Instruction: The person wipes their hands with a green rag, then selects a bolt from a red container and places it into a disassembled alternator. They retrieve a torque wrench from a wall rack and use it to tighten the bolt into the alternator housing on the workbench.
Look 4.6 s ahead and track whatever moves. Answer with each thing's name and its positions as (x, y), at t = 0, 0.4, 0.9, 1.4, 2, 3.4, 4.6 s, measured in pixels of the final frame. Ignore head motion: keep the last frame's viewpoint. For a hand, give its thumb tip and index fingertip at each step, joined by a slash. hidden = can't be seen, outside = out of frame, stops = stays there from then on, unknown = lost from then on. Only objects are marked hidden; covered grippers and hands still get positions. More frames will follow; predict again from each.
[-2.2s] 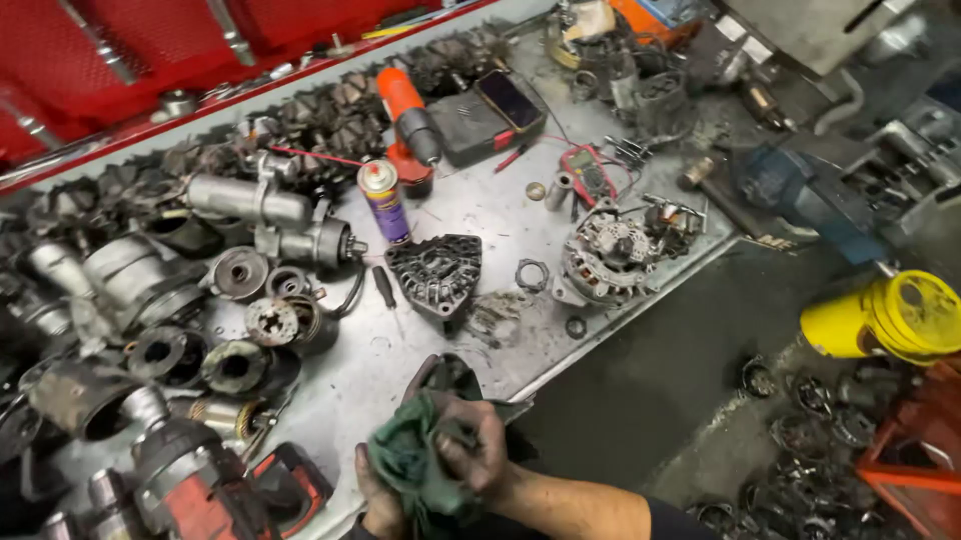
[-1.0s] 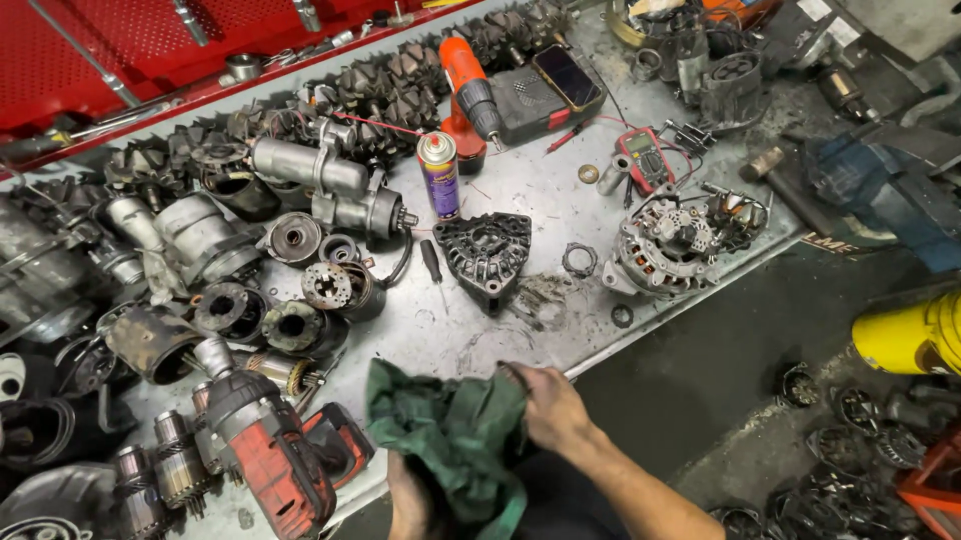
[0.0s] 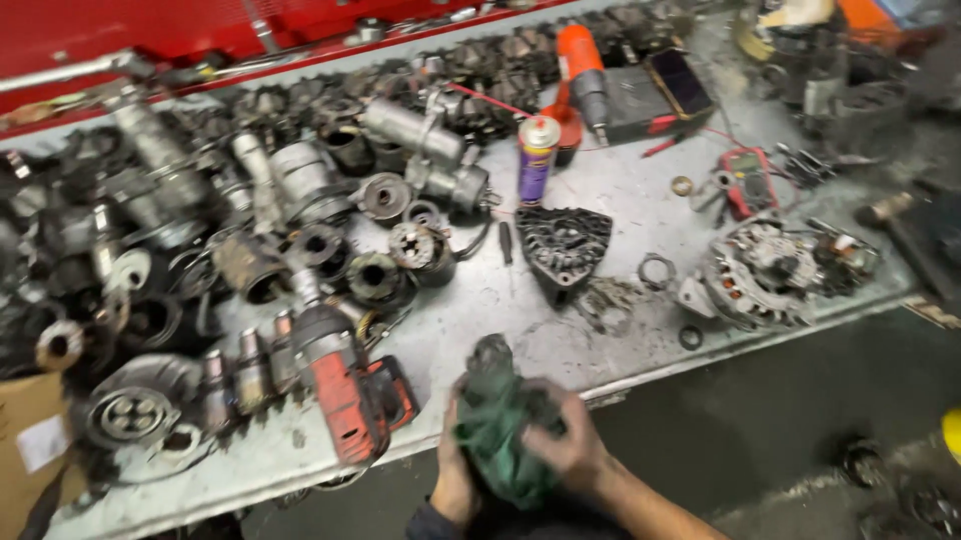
green rag: (503, 428) (492, 389) (570, 382) (546, 394) (552, 378) (520, 393) (536, 361)
left hand: (459, 407)/(477, 385) (451, 401)/(490, 372) (370, 417)/(464, 326) (385, 464)/(466, 318) (493, 462)/(530, 334) (510, 519)/(496, 337) (463, 499)/(452, 332)
right hand: (524, 421)/(527, 376) (505, 418)/(507, 373) (587, 370)/(584, 330) (559, 418)/(559, 359) (531, 422)/(519, 386) (531, 398)/(532, 354) (542, 368)/(561, 341)

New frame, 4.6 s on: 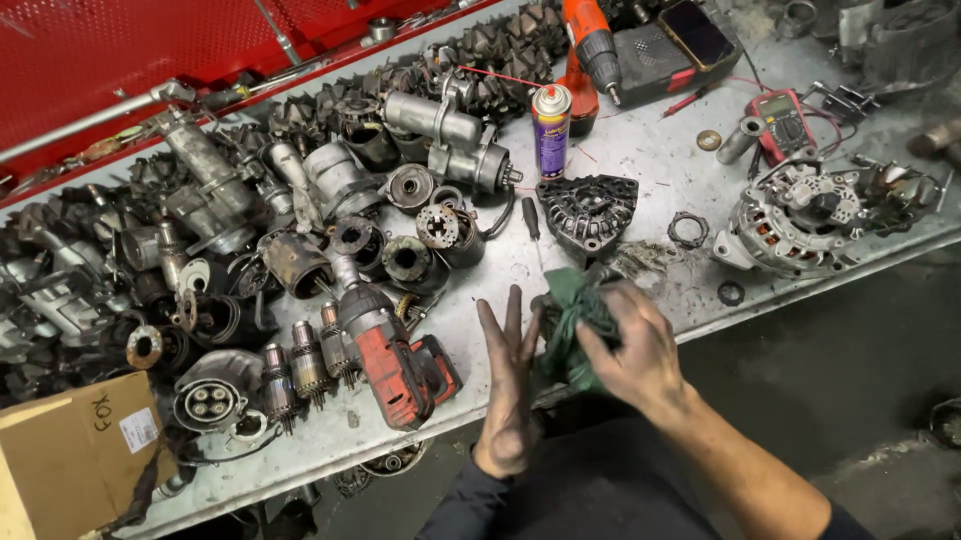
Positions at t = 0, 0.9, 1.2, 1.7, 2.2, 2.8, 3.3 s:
green rag: (574, 322) (563, 305) (591, 304) (574, 329) (561, 327) (495, 331) (495, 331)
left hand: (500, 446)/(482, 299) (554, 435)/(517, 299) (528, 428)/(506, 300) (522, 423)/(508, 303) (543, 384)/(531, 310) (543, 327)/(495, 290) (768, 214)/(735, 207)
right hand: (577, 326)/(593, 298) (563, 316)/(589, 284) (589, 297)/(612, 278) (561, 338)/(585, 307) (557, 335)/(563, 290) (663, 365)/(656, 334) (922, 226)/(905, 225)

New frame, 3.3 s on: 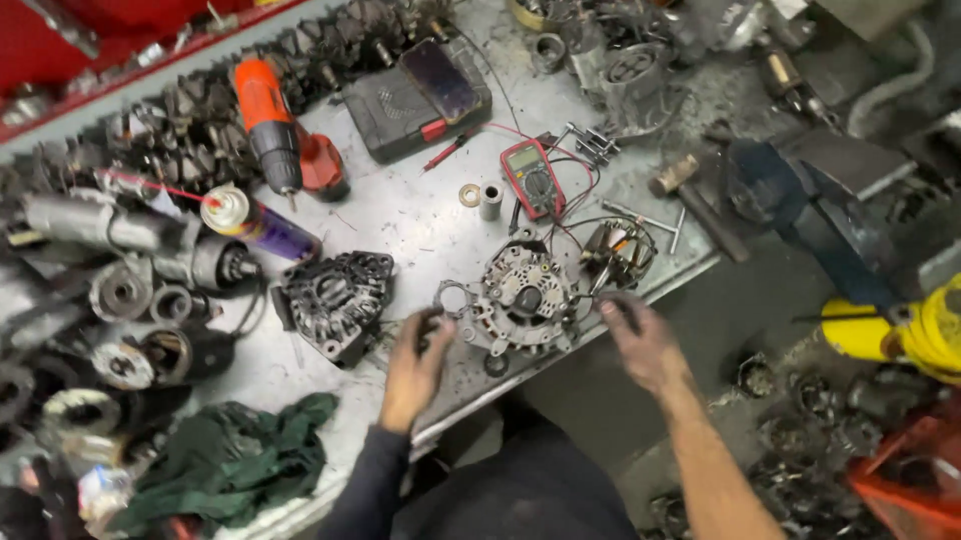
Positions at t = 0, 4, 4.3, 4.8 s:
red container of bolts: hidden (282, 337) (340, 412) (349, 409)
right hand: (604, 310)/(606, 299) (365, 365)/(365, 329) (398, 432)/(397, 405) (431, 428)/(438, 419)

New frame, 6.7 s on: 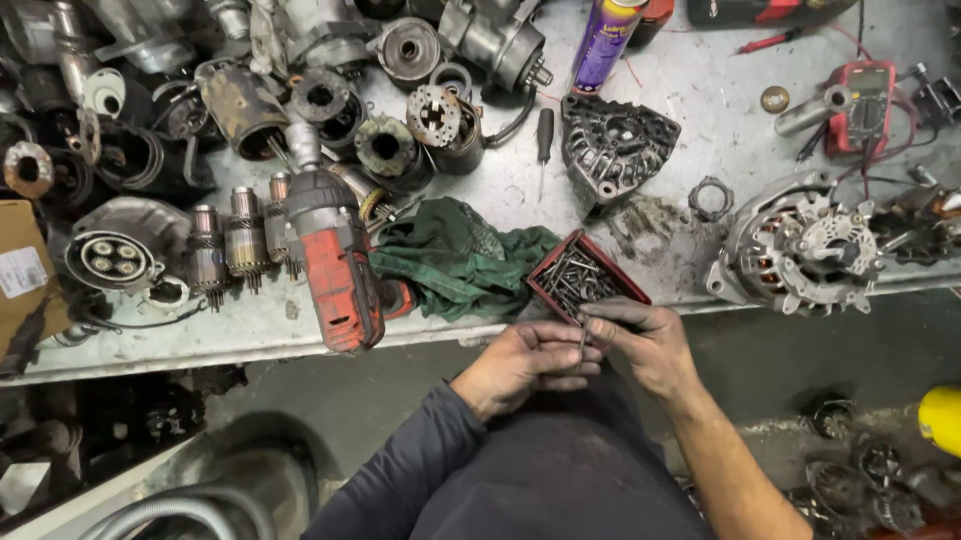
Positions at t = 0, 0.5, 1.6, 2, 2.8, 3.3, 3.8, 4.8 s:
bunch of long bolts: (583, 336) (571, 343) (566, 329) (570, 344) (536, 334) (525, 310) (549, 318) (552, 291)
left hand: (570, 348)/(586, 336) (567, 364)/(580, 346) (560, 332)/(573, 326) (558, 331)/(568, 320) (534, 332)/(533, 296) (528, 325)/(530, 298) (544, 311)/(542, 288) (545, 300)/(546, 280)
right hand: (593, 327)/(586, 312) (604, 293)/(607, 273) (589, 306)/(588, 297) (579, 313)/(574, 305) (568, 267)/(574, 251) (580, 266)/(592, 251) (587, 299)/(584, 290) (578, 318)/(586, 274)

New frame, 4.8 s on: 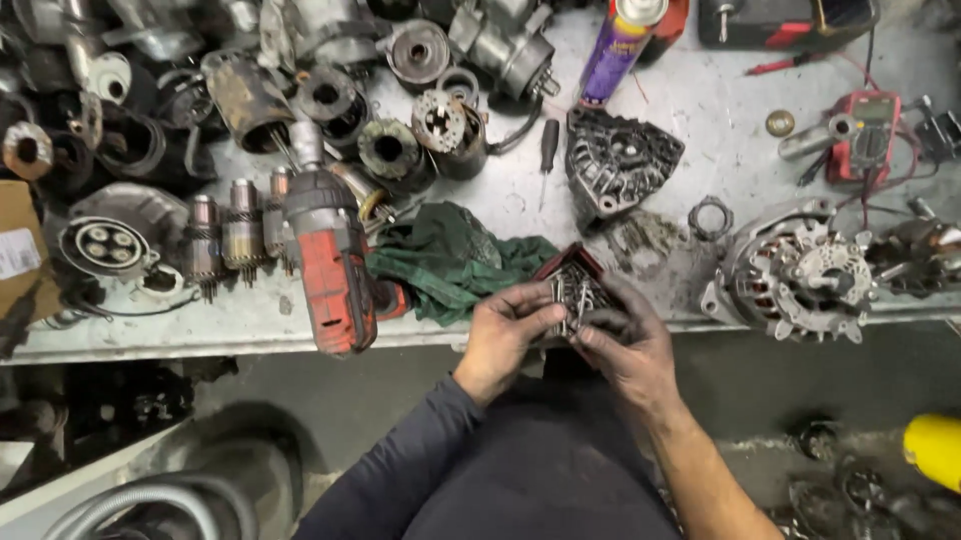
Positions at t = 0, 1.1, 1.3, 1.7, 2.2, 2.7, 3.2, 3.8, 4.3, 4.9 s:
bunch of long bolts: (562, 307) (572, 349) (566, 340) (564, 336) (606, 353) (721, 376) (774, 364) (769, 370) (686, 384) (657, 383)
long steel bolt: (580, 312) (587, 360) (602, 341) (576, 336) (650, 348) (731, 372) (945, 369) (886, 372) (829, 375) (820, 375)
left hand: (555, 315)/(557, 296) (570, 350)/(569, 311) (566, 344)/(561, 307) (564, 339)/(562, 300) (604, 359)/(615, 316) (725, 380)/(728, 344) (783, 378)/(765, 331) (769, 364)/(755, 335) (692, 375)/(689, 348) (659, 370)/(662, 350)
right hand: (587, 336)/(597, 292) (595, 343)/(592, 324) (605, 344)/(598, 330) (590, 364)/(590, 337) (678, 334)/(669, 331) (740, 362)/(733, 351) outside (895, 392)/(909, 383) (832, 386)/(852, 376) (818, 395)/(819, 382)

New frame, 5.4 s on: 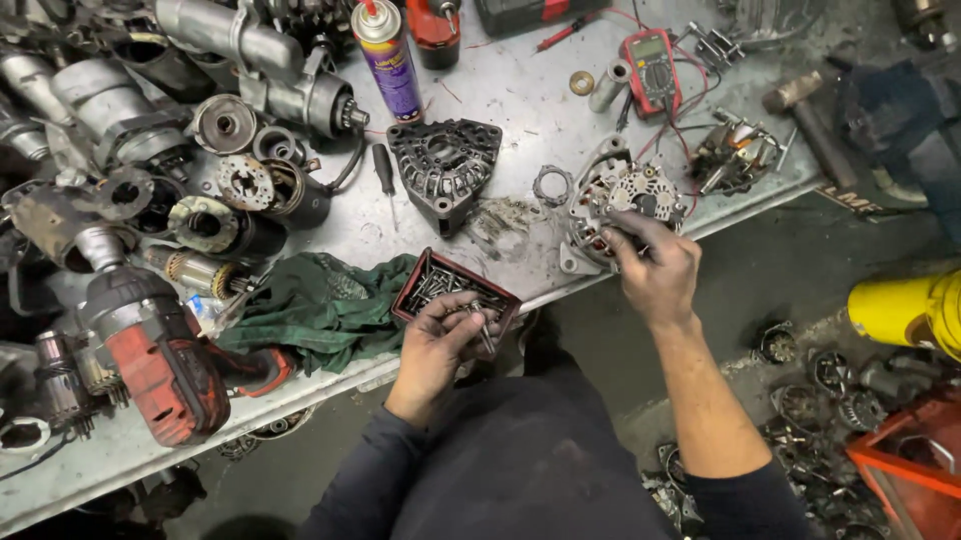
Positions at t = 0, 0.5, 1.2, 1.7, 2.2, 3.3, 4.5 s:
bunch of long bolts: (483, 330) (490, 326) (489, 327) (494, 327) (541, 316) (564, 313) (515, 323)
long steel bolt: (601, 225) (580, 236) (588, 229) hidden hidden hidden hidden
long steel bolt: hidden hidden hidden hidden hidden (589, 316) (619, 273)
left hand: (475, 317)/(476, 296) (483, 315)/(484, 295) (483, 314)/(485, 296) (489, 316)/(490, 295) (537, 306)/(543, 283) (581, 327)/(575, 297) (528, 341)/(525, 322)
right hand: (606, 232)/(615, 212) (599, 245)/(597, 231) (594, 258)/(589, 233) (582, 280)/(584, 256) (655, 270)/(696, 230) (597, 326)/(596, 311) (621, 288)/(627, 273)

